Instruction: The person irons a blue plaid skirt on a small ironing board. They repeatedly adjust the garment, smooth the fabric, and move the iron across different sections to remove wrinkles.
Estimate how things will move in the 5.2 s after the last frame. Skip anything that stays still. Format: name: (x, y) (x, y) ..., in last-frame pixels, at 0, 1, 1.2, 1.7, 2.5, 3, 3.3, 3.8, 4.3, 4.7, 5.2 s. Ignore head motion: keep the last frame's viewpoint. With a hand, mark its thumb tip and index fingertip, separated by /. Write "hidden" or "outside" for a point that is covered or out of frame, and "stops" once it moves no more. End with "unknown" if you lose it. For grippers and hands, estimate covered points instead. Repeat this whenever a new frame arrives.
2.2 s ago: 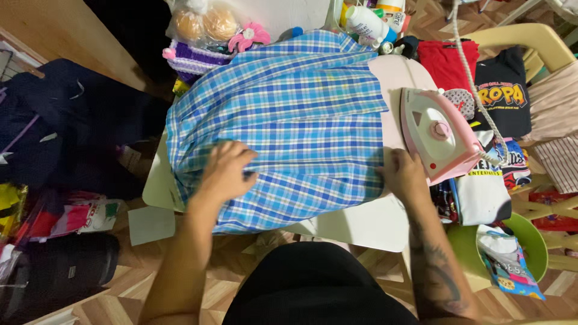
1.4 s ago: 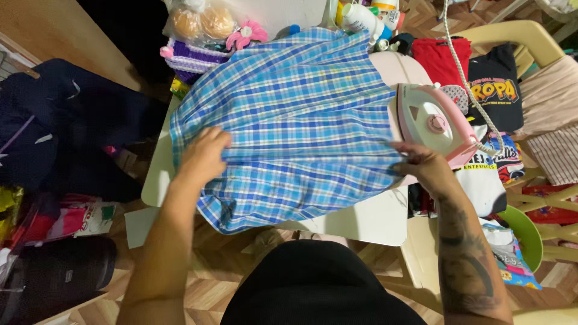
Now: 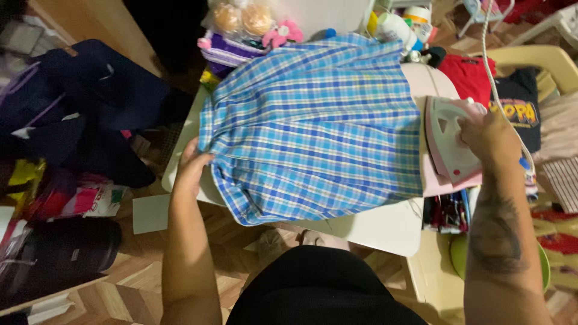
blue plaid skirt: (312, 128) (310, 125) (307, 121) (308, 120) (308, 120) (308, 120) (314, 130) (269, 132) outside outside outside
pink and white iron: (456, 137) (384, 192) (346, 184) (403, 168) (402, 160) (451, 149) (456, 137) (469, 158) stops
left hand: (215, 156)/(206, 136) (208, 148)/(191, 128) (294, 148)/(287, 125) (320, 162)/(308, 135) (321, 165)/(305, 137) (300, 153)/(289, 135) (212, 126)/(196, 125) (102, 3)/(116, 11) unknown
right hand: (465, 124)/(485, 127) (381, 178)/(378, 176) (348, 178)/(348, 166) (407, 148)/(408, 163) (398, 150)/(397, 145) (458, 128)/(465, 133) (455, 108)/(471, 101) (340, 113)/(334, 91) (129, 256)/(79, 151) outside/(69, 250) (149, 306)/(145, 288)

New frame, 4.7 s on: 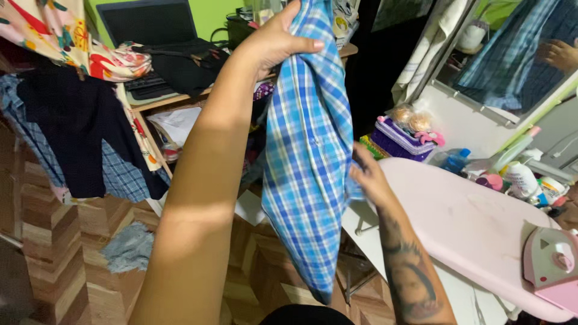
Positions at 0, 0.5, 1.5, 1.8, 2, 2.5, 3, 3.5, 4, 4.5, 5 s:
blue plaid skirt: (309, 149) (268, 150) (382, 210) (406, 217) (413, 211) (411, 232) (432, 222) (408, 212) (373, 157) (417, 189) (407, 187)
left hand: (321, 45)/outside (268, 61)/(270, 16) (375, 106)/(379, 99) (427, 123)/(430, 112) (418, 142)/(416, 123) (416, 171)/(421, 157) (459, 166)/(467, 150) (410, 158)/(420, 132) (328, 112)/(328, 90) (397, 132)/(399, 123) (365, 171)/(370, 158)
right hand: (345, 167)/(347, 141) (343, 186)/(342, 181) (468, 253)/(447, 255) (425, 300)/(415, 289) (460, 273)/(441, 270) (471, 312)/(455, 323) (446, 293)/(406, 282) (462, 271)/(449, 255) (492, 167)/(510, 149) (554, 188)/outside (504, 254)/(517, 253)

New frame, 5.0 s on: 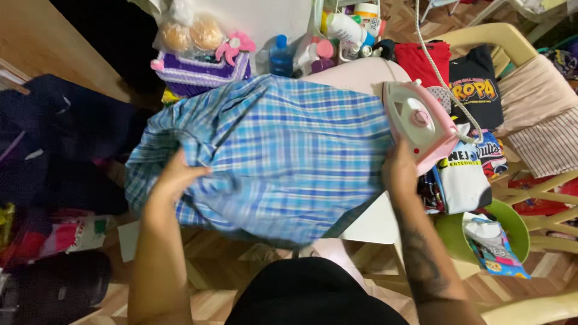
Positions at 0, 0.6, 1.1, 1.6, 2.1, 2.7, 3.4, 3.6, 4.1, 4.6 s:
blue plaid skirt: (271, 158) (276, 162) (268, 163) (259, 164) (254, 164) (247, 166) (254, 168) (266, 166) (264, 167) (262, 177)
pink and white iron: (420, 124) (418, 118) (376, 178) (365, 185) (330, 186) (301, 170) (317, 176) (379, 173) (360, 191) (400, 154)
left hand: (212, 169)/(204, 139) (186, 158)/(178, 141) (189, 150)/(186, 145) (170, 145)/(168, 141) (168, 147)/(165, 143) (187, 158)/(181, 155) (178, 161)/(179, 161) (213, 170)/(206, 162) (209, 187)/(209, 173) (208, 200)/(211, 192)
right hand: (390, 147)/(398, 137) (426, 103)/(434, 105) (379, 169)/(371, 163) (364, 180)/(363, 170) (332, 177)/(334, 176) (297, 156)/(304, 161) (313, 164)/(314, 166) (375, 171)/(377, 163) (354, 177)/(360, 183) (406, 148)/(401, 136)

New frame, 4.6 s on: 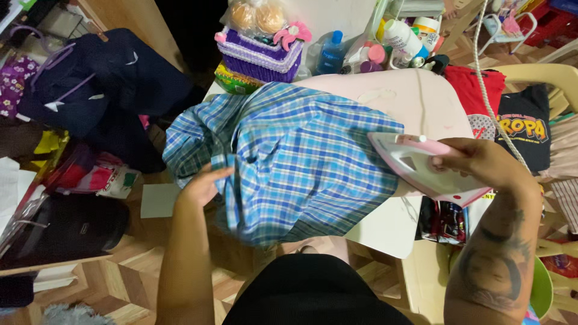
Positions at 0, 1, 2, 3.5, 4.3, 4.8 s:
blue plaid skirt: (284, 161) (266, 154) (256, 160) (270, 162) (255, 156) (260, 156)
pink and white iron: (429, 169) (351, 170) (283, 166) (387, 174) (292, 166) (376, 171)
left hand: (230, 170)/(234, 163) (173, 126)/(181, 122) (175, 146)/(181, 137) (195, 179)/(200, 173) (181, 142)/(190, 134) (178, 144)/(185, 134)
right hand: (437, 163)/(434, 151) (352, 166)/(349, 154) (285, 160)/(286, 149) (392, 163)/(388, 154) (297, 165)/(294, 153) (376, 167)/(379, 156)

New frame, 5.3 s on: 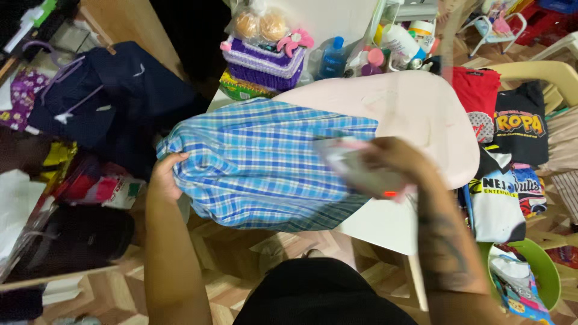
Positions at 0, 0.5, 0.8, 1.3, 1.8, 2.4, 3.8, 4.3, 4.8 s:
blue plaid skirt: (269, 164) (281, 172) (288, 211) (295, 232) (336, 232) (371, 254) (314, 253) (257, 283) (234, 276)
pink and white iron: (363, 167) (431, 136) (467, 181) stops
left hand: (184, 154)/(191, 140) (187, 146)/(199, 139) (245, 158)/(255, 142) (302, 239)/(265, 179) (308, 238)/(304, 204) (393, 283)/(404, 253) (240, 324)/outside (90, 304)/(61, 303) (63, 280)/(30, 270)
right hand: (368, 146)/(363, 153) (428, 109)/(449, 94) (316, 171)/(307, 137) (299, 118)/(256, 76) (493, 201)/(470, 208) (530, 238)/(511, 234) (281, 281)/(275, 261) (297, 227)/(293, 222) (346, 242)/(345, 228)

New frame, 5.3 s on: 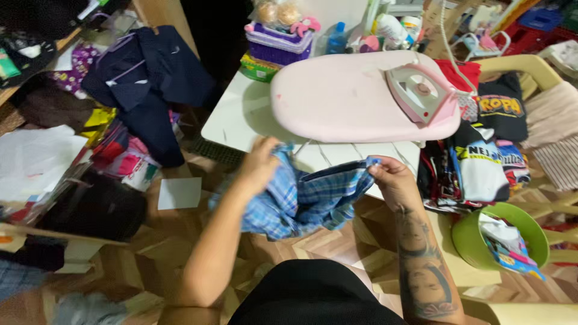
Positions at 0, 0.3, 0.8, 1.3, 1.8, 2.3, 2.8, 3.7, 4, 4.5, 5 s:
blue plaid skirt: (294, 197) (341, 216) (350, 231) (325, 224) (328, 224) (333, 205) (327, 139) (354, 107) (348, 124) (346, 170) (330, 131)
left hand: (277, 157)/(278, 142) (337, 187)/(336, 181) (351, 199)/(349, 191) (342, 193)/(343, 183) (335, 191)/(334, 183) (360, 142)/(353, 136) (257, 31)/(244, 26) (252, 43)/(240, 16) (249, 55)/(247, 24) (267, 123)/(275, 104) (277, 75)/(276, 62)
right hand: (374, 170)/(373, 162) (391, 173)/(399, 166) (365, 198)/(362, 189) (356, 193)/(352, 186) (352, 195)/(344, 187) (343, 194)/(350, 181) (420, 156)/(439, 147) (520, 34)/(529, 27) (534, 25)/(546, 0) (484, 107)/(484, 90) (412, 57)/(411, 48)

